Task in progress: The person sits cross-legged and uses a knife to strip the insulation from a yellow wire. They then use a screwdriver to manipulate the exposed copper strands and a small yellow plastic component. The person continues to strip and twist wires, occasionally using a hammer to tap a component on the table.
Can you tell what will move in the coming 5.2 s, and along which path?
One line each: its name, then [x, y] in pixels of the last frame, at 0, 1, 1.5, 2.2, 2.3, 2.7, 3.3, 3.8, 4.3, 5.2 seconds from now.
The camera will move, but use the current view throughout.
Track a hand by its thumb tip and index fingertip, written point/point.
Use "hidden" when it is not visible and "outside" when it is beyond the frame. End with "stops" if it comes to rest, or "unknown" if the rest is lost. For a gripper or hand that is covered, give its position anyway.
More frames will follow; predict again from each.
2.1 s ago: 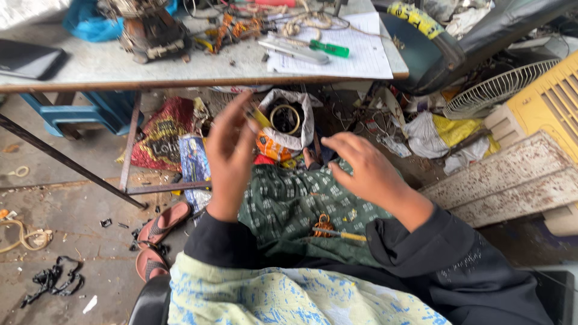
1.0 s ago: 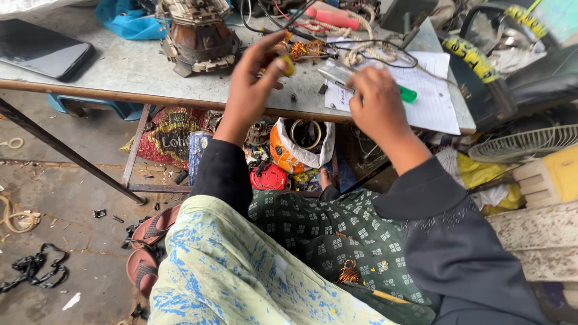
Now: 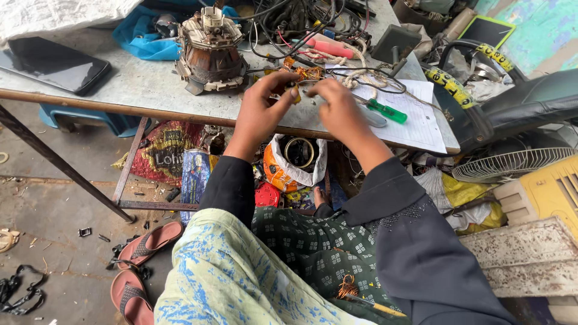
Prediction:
small yellow-taped transformer coil: [294, 94] [306, 104] [305, 103] [306, 106] [306, 106] [306, 107] [306, 109] [308, 110] stops
grey metal utility knife: [361, 110] [385, 108] [369, 126] [352, 138] [348, 140] [336, 148] [332, 142] [331, 144] [328, 144] [321, 137]
left hand: [297, 91]/[297, 75] [307, 105]/[314, 87] [307, 104]/[313, 88] [306, 106]/[312, 91] [305, 105]/[312, 92] [304, 105]/[310, 92] [306, 109]/[313, 95] [307, 109]/[315, 95] [306, 111]/[315, 96] [309, 113]/[312, 100]
right hand: [324, 104]/[312, 94] [394, 110]/[376, 99] [381, 124]/[360, 117] [360, 135]/[344, 119] [356, 138]/[342, 121] [341, 146]/[330, 129] [326, 154]/[335, 122] [337, 145]/[327, 123] [329, 149]/[327, 127] [322, 152]/[321, 121]

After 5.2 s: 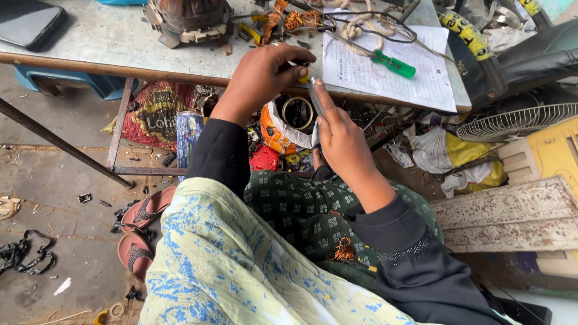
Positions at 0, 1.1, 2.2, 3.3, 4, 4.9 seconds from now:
grey metal utility knife: [318, 104] [320, 97] [316, 99] [321, 87] [317, 97] [325, 99]
right hand: [320, 120]/[319, 83] [320, 112]/[325, 74] [317, 119]/[322, 81] [320, 110]/[326, 68] [316, 117]/[321, 76] [324, 116]/[331, 75]

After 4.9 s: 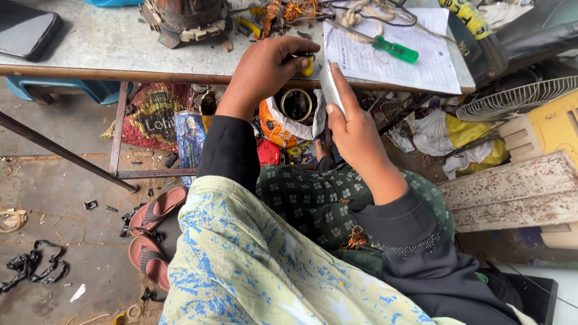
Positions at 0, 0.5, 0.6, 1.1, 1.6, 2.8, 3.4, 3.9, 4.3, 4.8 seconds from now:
small yellow-taped transformer coil: [307, 65] [309, 66] [308, 65] [310, 70] [309, 69] [305, 63] [303, 44] [395, 174] [466, 258] [483, 294]
grey metal utility knife: [331, 92] [317, 102] [318, 103] [322, 101] [315, 100] [323, 110] [356, 51] [362, 54] stops
left hand: [307, 64]/[315, 46] [311, 63]/[318, 46] [308, 62]/[315, 45] [311, 66]/[318, 52] [310, 66]/[318, 51] [305, 62]/[312, 46] [299, 47]/[304, 23] [382, 174]/[392, 147] [447, 257]/[462, 230] [467, 292]/[484, 273]
right hand: [330, 109]/[336, 68] [318, 118]/[320, 79] [320, 120]/[320, 82] [321, 117]/[325, 79] [320, 123]/[322, 87] [325, 128]/[338, 90] [359, 60]/[364, 34] [441, 176]/[448, 168] [490, 269]/[507, 272] [494, 299]/[513, 303]

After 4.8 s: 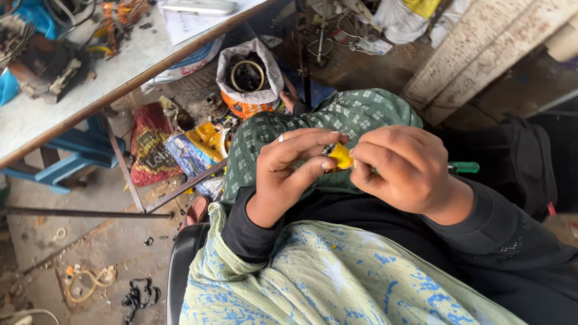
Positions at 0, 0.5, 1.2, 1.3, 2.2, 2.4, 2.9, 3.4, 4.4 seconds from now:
small yellow-taped transformer coil: [339, 155] [342, 162] [340, 163] [342, 167] [338, 163] [333, 163] [337, 169] [329, 164] [343, 160]
strip of yellow tape: hidden hidden hidden hidden hidden hidden [346, 154] [352, 149] [364, 140]
left hand: [332, 161]/[334, 136] [335, 170]/[336, 144] [334, 174]/[332, 147] [336, 177]/[335, 149] [333, 178]/[332, 151] [342, 185]/[331, 150] [339, 183]/[335, 165] [343, 176]/[325, 151] [351, 172]/[345, 144]
right hand: [353, 154]/[356, 148] [360, 164]/[362, 161] [359, 166]/[361, 162] [360, 167]/[362, 165] [351, 173]/[354, 159] [351, 172]/[353, 167] [362, 149]/[350, 149] [347, 164]/[349, 158] [390, 124]/[386, 120]

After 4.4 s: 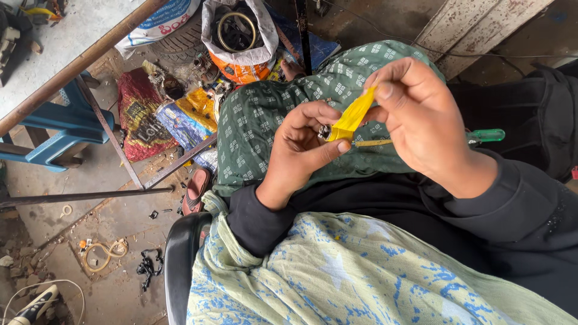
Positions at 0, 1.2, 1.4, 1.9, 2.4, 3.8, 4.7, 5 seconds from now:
small yellow-taped transformer coil: [334, 135] [338, 125] [326, 116] [332, 117] [346, 136] [339, 135] [341, 143] [346, 143]
strip of yellow tape: [356, 110] [388, 105] [376, 126] [385, 107] [414, 72] [374, 131] [377, 144] [374, 142]
left hand: [344, 148]/[335, 116] [341, 143]/[340, 115] [326, 123]/[332, 104] [329, 128]/[338, 103] [335, 138]/[345, 123] [334, 146]/[338, 119] [339, 153]/[342, 134] [343, 155]/[349, 133]
right hand: [386, 89]/[380, 85] [404, 90]/[395, 87] [383, 111]/[376, 107] [370, 117]/[364, 95] [392, 75]/[398, 76] [353, 140]/[357, 126] [359, 141]/[361, 136] [358, 143]/[366, 137]

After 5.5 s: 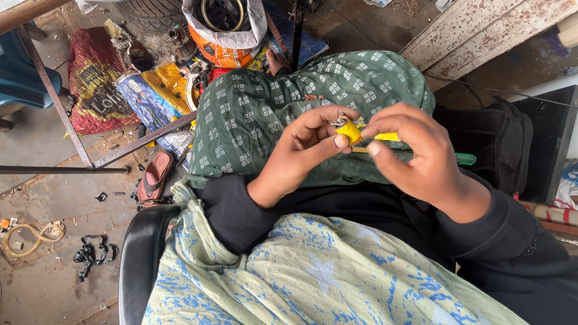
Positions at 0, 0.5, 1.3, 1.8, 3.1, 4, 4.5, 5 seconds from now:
small yellow-taped transformer coil: [348, 131] [353, 136] [348, 128] [351, 133] [342, 126] [358, 147] [352, 128] [348, 126]
strip of yellow tape: [387, 136] [391, 136] [388, 130] [395, 117] [369, 128] [390, 116] [391, 125] [389, 127]
left hand: [344, 143]/[354, 117] [350, 149]/[359, 128] [346, 143]/[355, 113] [350, 147]/[357, 117] [342, 142]/[342, 112] [360, 159]/[366, 144] [348, 142]/[348, 119] [348, 140]/[349, 123]
right hand: [373, 145]/[372, 134] [372, 138]/[381, 134] [363, 137]/[366, 124] [381, 121]/[375, 117] [372, 149]/[352, 112] [399, 92]/[389, 97] [389, 111]/[382, 106] [395, 127]/[376, 126]

